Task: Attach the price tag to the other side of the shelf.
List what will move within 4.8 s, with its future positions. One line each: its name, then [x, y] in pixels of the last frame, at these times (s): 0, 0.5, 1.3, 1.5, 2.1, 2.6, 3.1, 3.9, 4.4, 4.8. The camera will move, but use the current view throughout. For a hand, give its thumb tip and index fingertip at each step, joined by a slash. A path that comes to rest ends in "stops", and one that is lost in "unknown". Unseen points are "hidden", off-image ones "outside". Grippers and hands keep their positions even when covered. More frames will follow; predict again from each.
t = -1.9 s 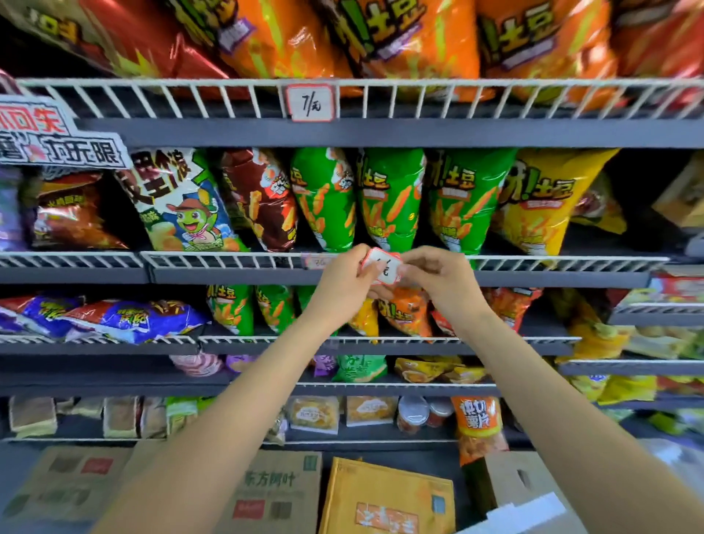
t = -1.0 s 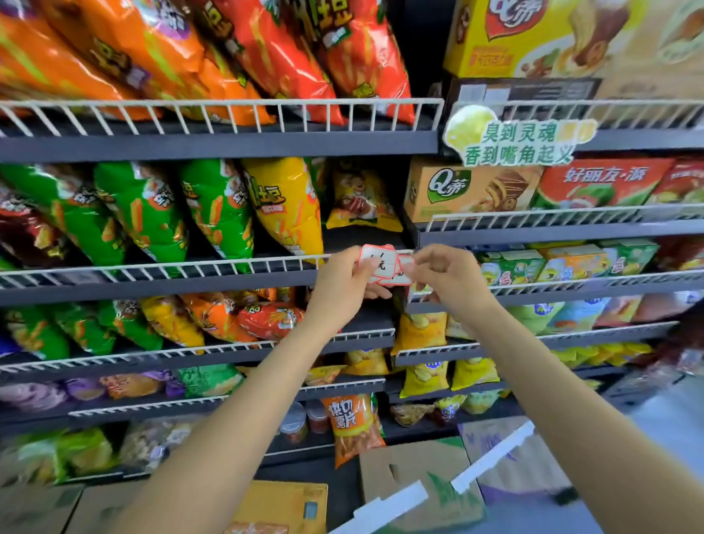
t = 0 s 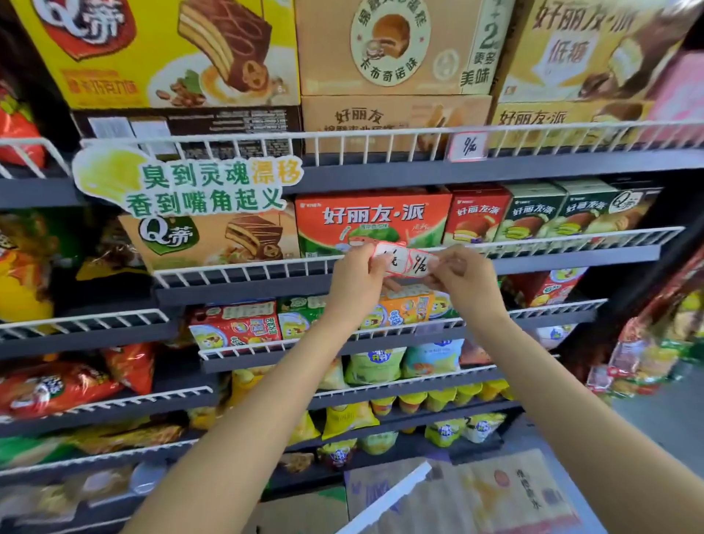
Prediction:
red-bordered 9 yuan price tag: [419, 263] [467, 242] [452, 240] [446, 253] [445, 257] [444, 258] [440, 258] [443, 257] stops
red-bordered 5 yuan price tag: [391, 259] [458, 259] [457, 275] [454, 278] [456, 273] [457, 271] [453, 269] [446, 266] [442, 264] [439, 268]
left hand: [387, 253]/[384, 269] [453, 253]/[450, 267] [453, 269]/[445, 277] [450, 272]/[443, 283] [447, 268]/[451, 281] [449, 265]/[451, 280] [447, 264]/[441, 280] [447, 260]/[439, 272] [442, 257]/[436, 268] [438, 264]/[440, 272]
right hand: [432, 260]/[433, 265] [492, 234]/[482, 232] [482, 232]/[472, 229] [472, 240]/[463, 237] [476, 254]/[472, 249] [493, 267]/[476, 253] [494, 274]/[473, 258] [492, 283]/[473, 261] [491, 290]/[475, 264] [473, 276]/[465, 260]

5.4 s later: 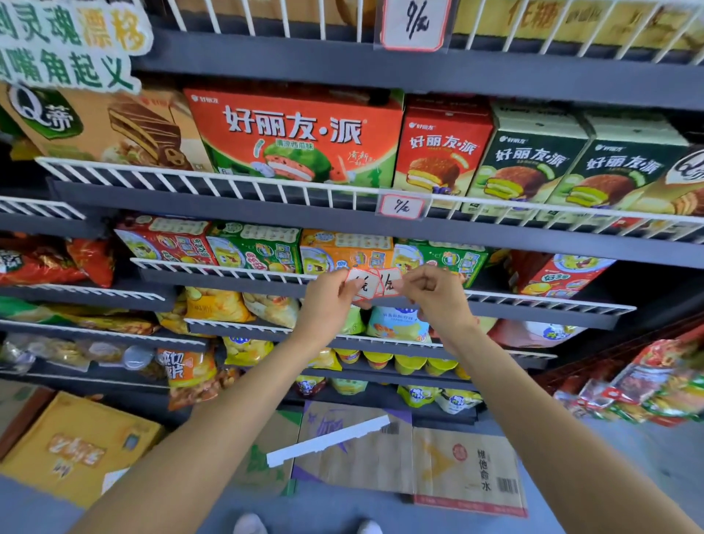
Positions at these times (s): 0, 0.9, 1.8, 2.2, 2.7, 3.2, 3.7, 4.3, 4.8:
red-bordered white price tag: [389, 283] [398, 288] [382, 290] [378, 290] [378, 290] [378, 291] [381, 291] [344, 303] hidden
red-bordered 5 yuan price tag: [363, 283] [381, 309] [360, 324] [360, 324] [358, 313] [343, 297] [343, 288] [196, 298] outside
left hand: [358, 278]/[343, 299] [381, 310]/[382, 303] [351, 316]/[367, 297] [351, 315]/[366, 295] [351, 305]/[361, 289] [338, 296]/[341, 280] [338, 287]/[345, 286] [187, 283]/[175, 325] outside
right hand: [395, 281]/[401, 283] [416, 283]/[411, 286] [409, 312]/[396, 301] [421, 327]/[402, 307] [421, 332]/[399, 305] [406, 310]/[392, 285] [395, 312]/[389, 286] [205, 294]/[200, 283] outside

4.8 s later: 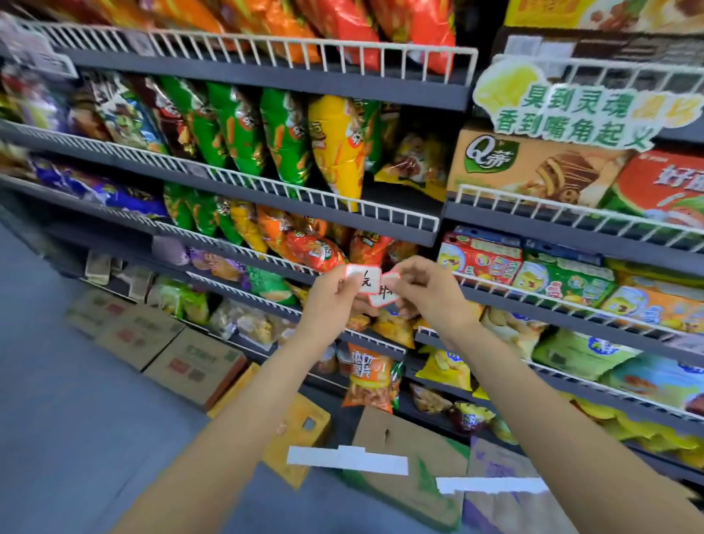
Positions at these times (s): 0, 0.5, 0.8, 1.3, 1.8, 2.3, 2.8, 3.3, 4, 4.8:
red-bordered 5 yuan price tag: [384, 292] [250, 230] [199, 213] [179, 232] [208, 232] [210, 236] [207, 233] [207, 236] [207, 231] [210, 240]
red-bordered 5 yuan price tag: [362, 280] [252, 239] [208, 222] [177, 238] [224, 253] [216, 261] [210, 266] stops
left hand: [359, 275]/[368, 288] [254, 237]/[255, 238] [211, 219]/[208, 220] [177, 236]/[183, 231] [219, 251]/[223, 246] [215, 260]/[222, 243] [211, 266]/[218, 245] stops
right hand: [386, 281]/[389, 279] [270, 235]/[267, 229] [225, 219]/[223, 216] [204, 240]/[203, 237] [229, 237]/[229, 238] [227, 238]/[232, 241] [226, 236]/[228, 239] [224, 237]/[229, 239] [225, 234]/[229, 230] [236, 247]/[231, 243]

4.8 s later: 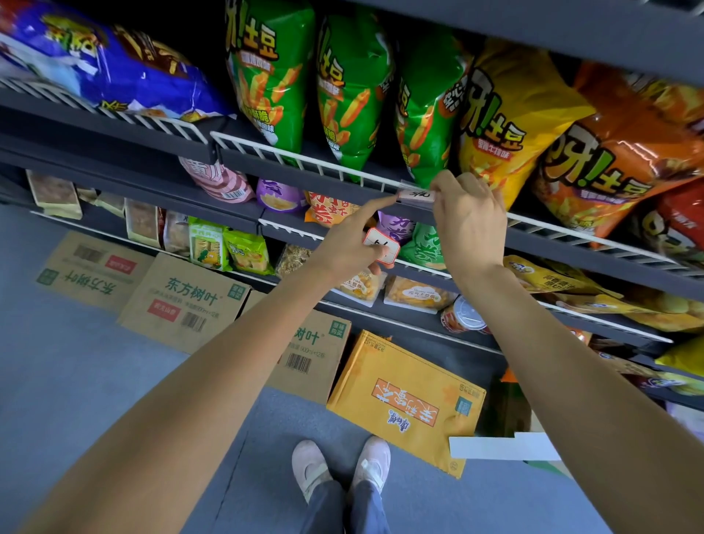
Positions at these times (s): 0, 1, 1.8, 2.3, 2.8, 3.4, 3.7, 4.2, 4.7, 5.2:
red-bordered 5 yuan price tag: [416, 196] [417, 199] [413, 200] [411, 199] [410, 199] [405, 195] [355, 195] hidden hidden hidden
red-bordered 5 yuan price tag: [382, 246] [384, 243] [385, 241] [388, 235] [387, 236] [364, 204] [226, 189] outside outside outside
left hand: [380, 246]/[396, 194] [388, 244]/[397, 193] [387, 244]/[398, 194] [376, 234]/[393, 194] [381, 237]/[396, 194] [366, 205]/[367, 204] [235, 193]/[238, 195] outside outside outside
right hand: [454, 203]/[443, 194] [443, 215]/[442, 212] [436, 207]/[437, 203] [425, 211]/[424, 179] [434, 208]/[420, 183] [422, 225]/[415, 180] [250, 191]/[231, 166] outside outside outside

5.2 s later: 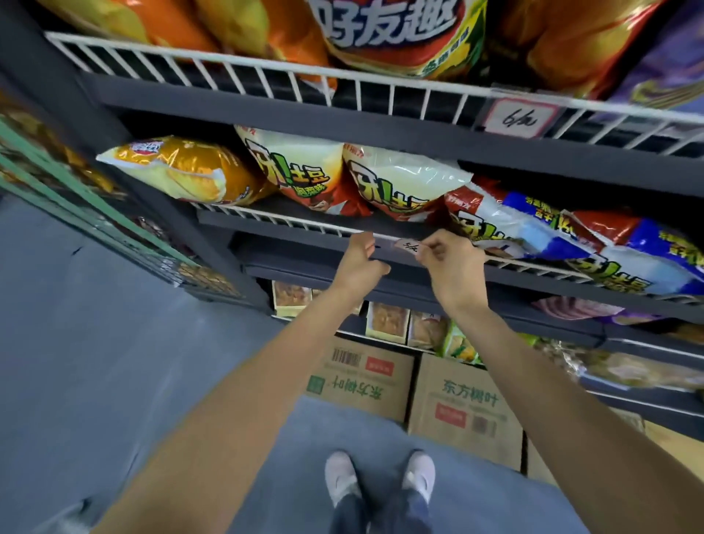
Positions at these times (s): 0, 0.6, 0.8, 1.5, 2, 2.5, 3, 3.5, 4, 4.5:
red-bordered 5 yuan price tag: [409, 247] [407, 244] [407, 241] [390, 242] stops
left hand: [387, 267]/[372, 236] [386, 265]/[392, 250] [382, 267]/[393, 252] [353, 275]/[370, 248] [353, 270]/[372, 246] [355, 269]/[373, 243] [355, 263]/[375, 219] [349, 276]/[379, 228] [352, 270]/[378, 229] [359, 263]/[376, 227]
right hand: [427, 245]/[419, 251] [425, 243]/[418, 248] [426, 242]/[418, 248] [418, 251]/[411, 245] [418, 250]/[404, 234] [422, 286]/[407, 263] [420, 280]/[407, 259] [410, 298]/[403, 254] [403, 292]/[402, 249] [409, 270]/[398, 239]

